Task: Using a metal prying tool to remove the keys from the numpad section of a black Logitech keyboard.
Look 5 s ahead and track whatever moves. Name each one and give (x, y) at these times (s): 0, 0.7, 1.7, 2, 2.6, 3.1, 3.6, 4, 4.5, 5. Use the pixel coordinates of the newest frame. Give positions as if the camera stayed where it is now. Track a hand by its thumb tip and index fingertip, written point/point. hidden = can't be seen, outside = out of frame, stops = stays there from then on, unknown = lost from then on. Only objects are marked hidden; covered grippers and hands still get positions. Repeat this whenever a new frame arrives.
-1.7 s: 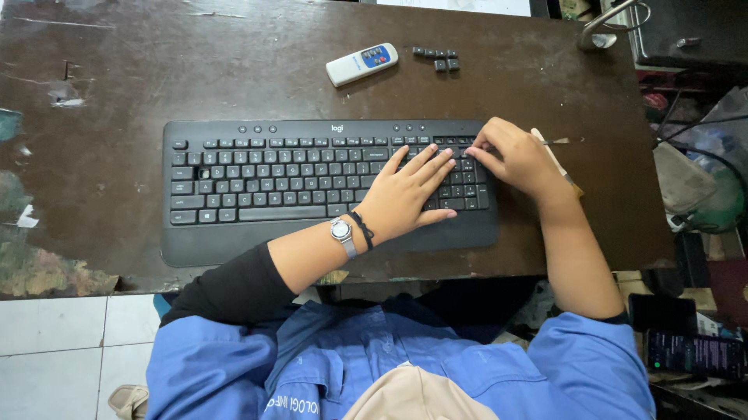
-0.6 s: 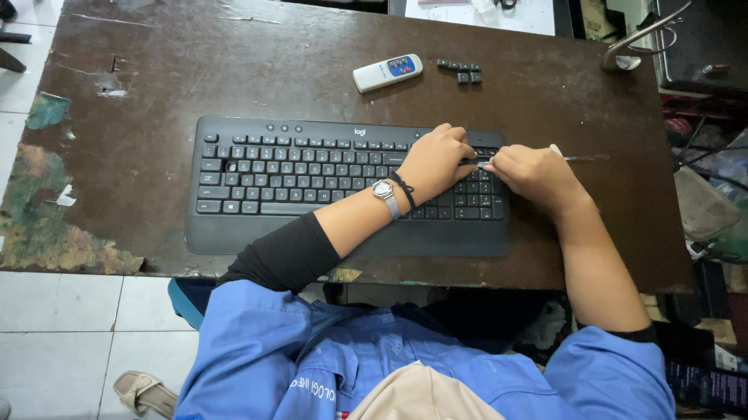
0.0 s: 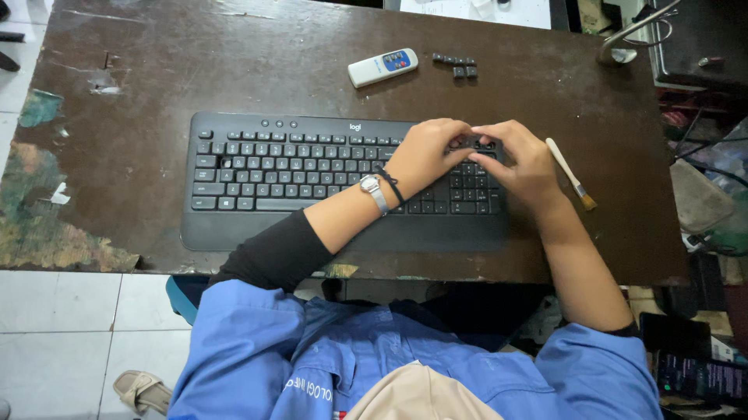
metal prying tool: (520, 142) hidden hidden hidden hidden (531, 127) (522, 150) stops
small black keycap: (466, 141) (448, 145) (457, 70) (445, 70) stops
left hand: (470, 153)/(470, 134) (442, 155)/(449, 113) (449, 166)/(453, 160) (450, 168)/(445, 168) (449, 169)/(442, 169) (444, 177)/(451, 145) (444, 179)/(448, 153) stops
right hand: (469, 156)/(473, 130) (450, 142)/(449, 137) (454, 78)/(455, 66) (445, 79)/(444, 65) (447, 70)/(455, 68) (481, 117)/(490, 109) (471, 144)/(476, 129) (472, 163)/(480, 154) (472, 162)/(483, 161) (470, 160)/(482, 153)

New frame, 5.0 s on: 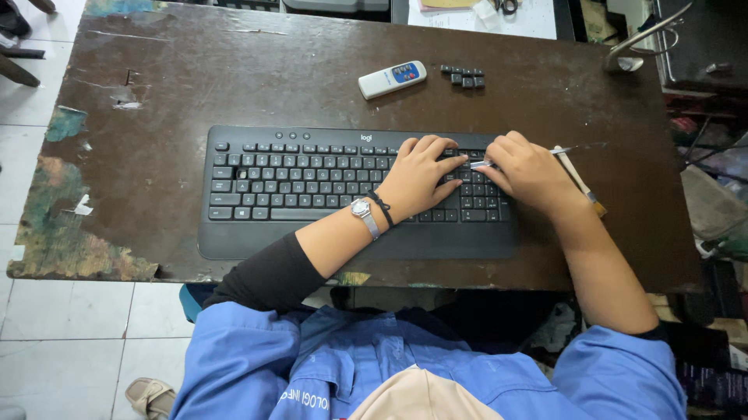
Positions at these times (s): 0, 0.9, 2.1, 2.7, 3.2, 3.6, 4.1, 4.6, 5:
metal prying tool: (529, 155) (530, 161) hidden (491, 86) (535, 129) (577, 169) (581, 163) (568, 183) (566, 182)
small black keycap: hidden (470, 160) (438, 83) (445, 78) stops
left hand: (456, 184)/(462, 161) (455, 181)/(459, 163) (449, 217)/(443, 216) (448, 216)/(443, 214) (453, 216)/(464, 197) (479, 202)/(478, 176) (499, 205)/(500, 175) (504, 200)/(504, 175) (497, 198)/(499, 175)
right hand: (480, 169)/(492, 162) (476, 160)/(478, 152) (441, 87)/(443, 79) (444, 83)/(451, 75) (475, 77)/(477, 73) (522, 163)/(541, 173) (510, 167)/(527, 174) (521, 194)/(521, 191) (520, 186)/(523, 184)

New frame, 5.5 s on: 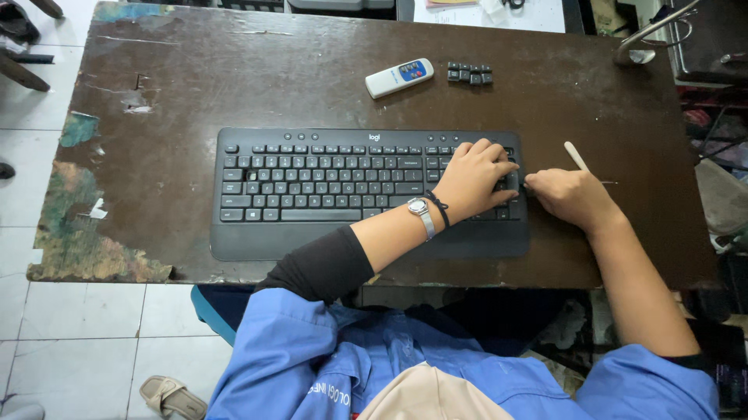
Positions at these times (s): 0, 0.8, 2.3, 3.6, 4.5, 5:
metal prying tool: (567, 182) hidden hidden (565, 166) stops
long black keycap: hidden (538, 177) (493, 101) stops
left hand: (508, 195)/(510, 171) (500, 165)/(509, 155) (463, 196)/(461, 197) (478, 202)/(490, 172) (493, 186)/(497, 173) (495, 186)/(497, 172)
right hand: (531, 183)/(538, 189) (549, 180)/(553, 163) (502, 92)/(507, 94) (527, 155)/(535, 168) (522, 182)/(524, 173) (516, 178)/(526, 174)

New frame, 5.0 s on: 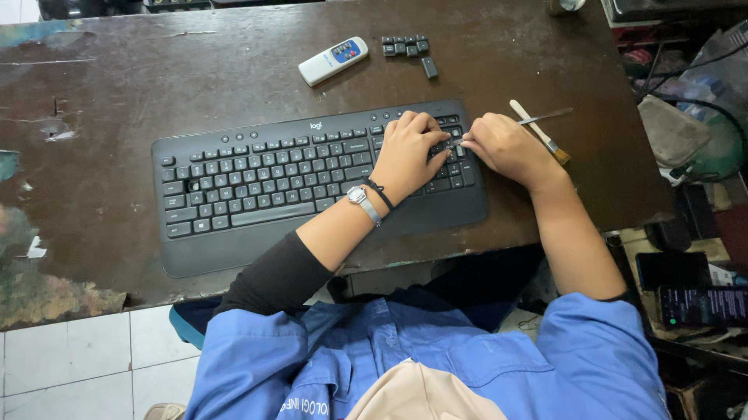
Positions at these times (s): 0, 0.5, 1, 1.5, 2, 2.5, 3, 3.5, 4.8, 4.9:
metal prying tool: (511, 126) (492, 122) (471, 118) (457, 60) (473, 62) (502, 132) (493, 130) (492, 124) (469, 111) (475, 100)
small black keycap: hidden (442, 138) (415, 116) (413, 61) stops
left hand: (444, 155)/(444, 141) (443, 151)/(447, 130) (415, 129)/(419, 97) (417, 131)/(417, 124) (432, 145)/(431, 134) (427, 158)/(426, 146) (427, 158)/(425, 147) (430, 155)/(429, 143) (417, 128)/(416, 93) (413, 125)/(412, 88)
right hand: (464, 144)/(474, 138) (476, 129)/(483, 124) (423, 122)/(422, 107) (412, 62)/(413, 57) (415, 72)/(424, 58) (457, 147)/(461, 140) (457, 147)/(463, 142) (449, 146)/(456, 139) (422, 122)/(421, 112) (422, 120)/(421, 107)

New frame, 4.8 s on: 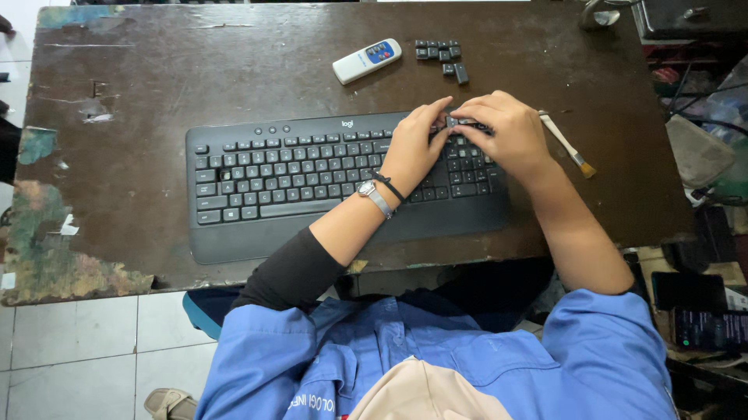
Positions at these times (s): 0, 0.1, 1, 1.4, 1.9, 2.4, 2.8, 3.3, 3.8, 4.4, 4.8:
metal prying tool: (505, 118) (511, 107) (488, 63) (499, 95) (513, 139) (515, 131) (524, 133) (524, 139) (520, 133) (522, 129) (522, 135)
small black keycap: (451, 120) (451, 117) (435, 66) stops
left hand: (447, 132)/(450, 97) (444, 129)/(447, 91) (454, 137)/(456, 120) (444, 141)/(456, 129) (437, 145)/(449, 149) (447, 158)/(449, 148) stops
right hand: (456, 126)/(456, 116) (455, 124)/(456, 111) (438, 71)/(443, 68) (466, 61)/(488, 65) (467, 148)/(477, 144) (475, 154)/(474, 141) (472, 152)/(480, 150) stops

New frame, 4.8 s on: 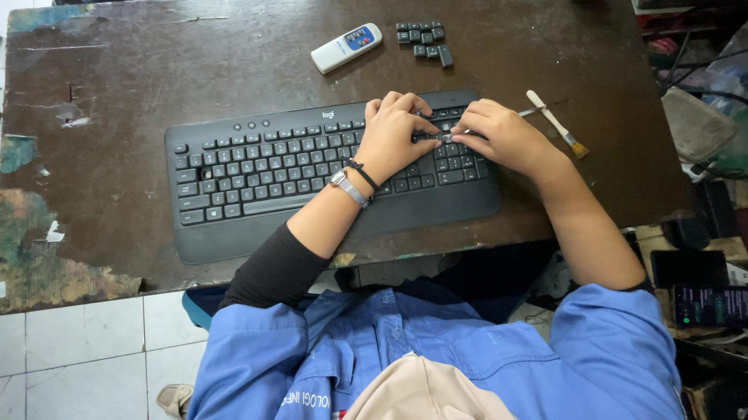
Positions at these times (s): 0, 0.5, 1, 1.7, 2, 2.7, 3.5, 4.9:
metal prying tool: (506, 118) (502, 119) (498, 119) (485, 101) (466, 48) (457, 45) (520, 134) (527, 135)
small black keycap: hidden hidden hidden (429, 96) (414, 49) (403, 51) stops
left hand: (432, 146)/(433, 134) (433, 147)/(433, 133) (436, 142)/(434, 131) (427, 117)/(424, 86) (420, 126)/(429, 119) (425, 125)/(433, 125) (454, 171)/(455, 147) (462, 160)/(465, 147)
right hand: (456, 137)/(462, 134) (451, 139)/(459, 134) (439, 134)/(449, 128) (435, 101)/(430, 85) (418, 58)/(417, 44) (406, 56)/(416, 53) (482, 134)/(479, 118) (478, 145)/(485, 144)

